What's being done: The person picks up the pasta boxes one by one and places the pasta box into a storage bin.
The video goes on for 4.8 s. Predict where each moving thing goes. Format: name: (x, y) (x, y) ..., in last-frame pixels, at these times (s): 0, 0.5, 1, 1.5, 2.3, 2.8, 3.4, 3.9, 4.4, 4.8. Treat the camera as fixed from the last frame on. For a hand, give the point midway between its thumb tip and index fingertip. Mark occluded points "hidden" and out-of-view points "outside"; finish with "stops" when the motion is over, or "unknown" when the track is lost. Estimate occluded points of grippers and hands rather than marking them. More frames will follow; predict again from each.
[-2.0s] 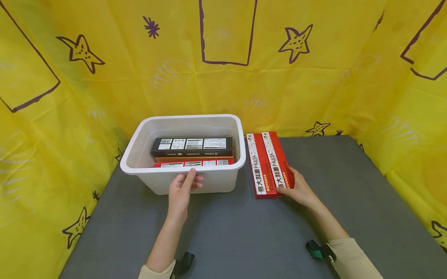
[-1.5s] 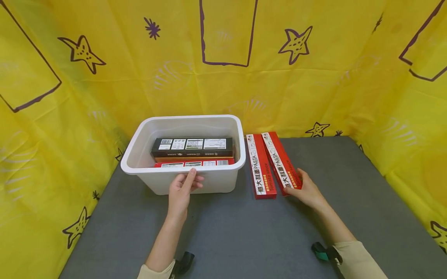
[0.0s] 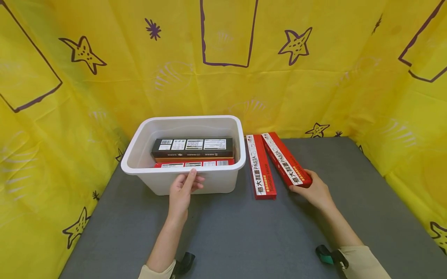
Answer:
red and white pasta box: (286, 159) (288, 157) (289, 153) (292, 153) (297, 149) (294, 141) (284, 137) (261, 149) (245, 151) (235, 150)
right hand: (297, 178) (302, 170) (304, 164) (308, 160) (322, 154) (330, 145) (330, 142) (308, 144) (291, 139) (279, 137)

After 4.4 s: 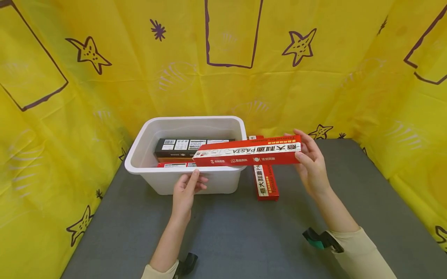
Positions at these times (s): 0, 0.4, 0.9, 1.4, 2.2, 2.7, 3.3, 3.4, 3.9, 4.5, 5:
red and white pasta box: (248, 152) (237, 151) (231, 152) (220, 153) (206, 155) (203, 156) (195, 162) stops
right hand: (294, 140) (282, 138) (268, 138) (255, 141) (241, 147) (238, 148) (244, 149) (247, 149) (258, 150) (268, 162) (270, 173)

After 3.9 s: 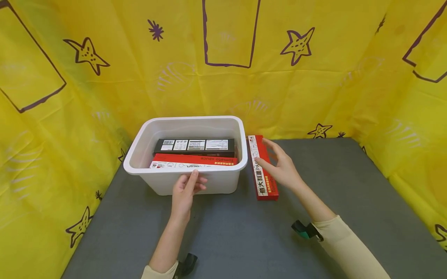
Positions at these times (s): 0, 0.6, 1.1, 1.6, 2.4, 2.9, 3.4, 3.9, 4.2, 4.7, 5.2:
red and white pasta box: (262, 168) (262, 168) (262, 168) (262, 166) (261, 165) (261, 164) (263, 164) (266, 162) (269, 160) (271, 159) (274, 158)
right hand: (257, 149) (267, 162) (269, 173) (267, 181) (263, 186) (261, 186) (265, 184) (271, 178) (275, 174) (281, 169) (286, 164)

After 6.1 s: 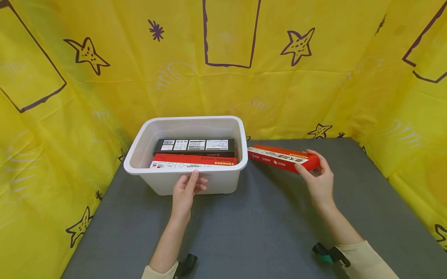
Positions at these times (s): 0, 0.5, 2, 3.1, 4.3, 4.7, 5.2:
red and white pasta box: (282, 158) (287, 158) (294, 138) (255, 146) (230, 151) (223, 152) (211, 153)
right hand: (302, 157) (313, 153) (343, 139) (297, 137) (266, 141) (261, 142) (251, 144)

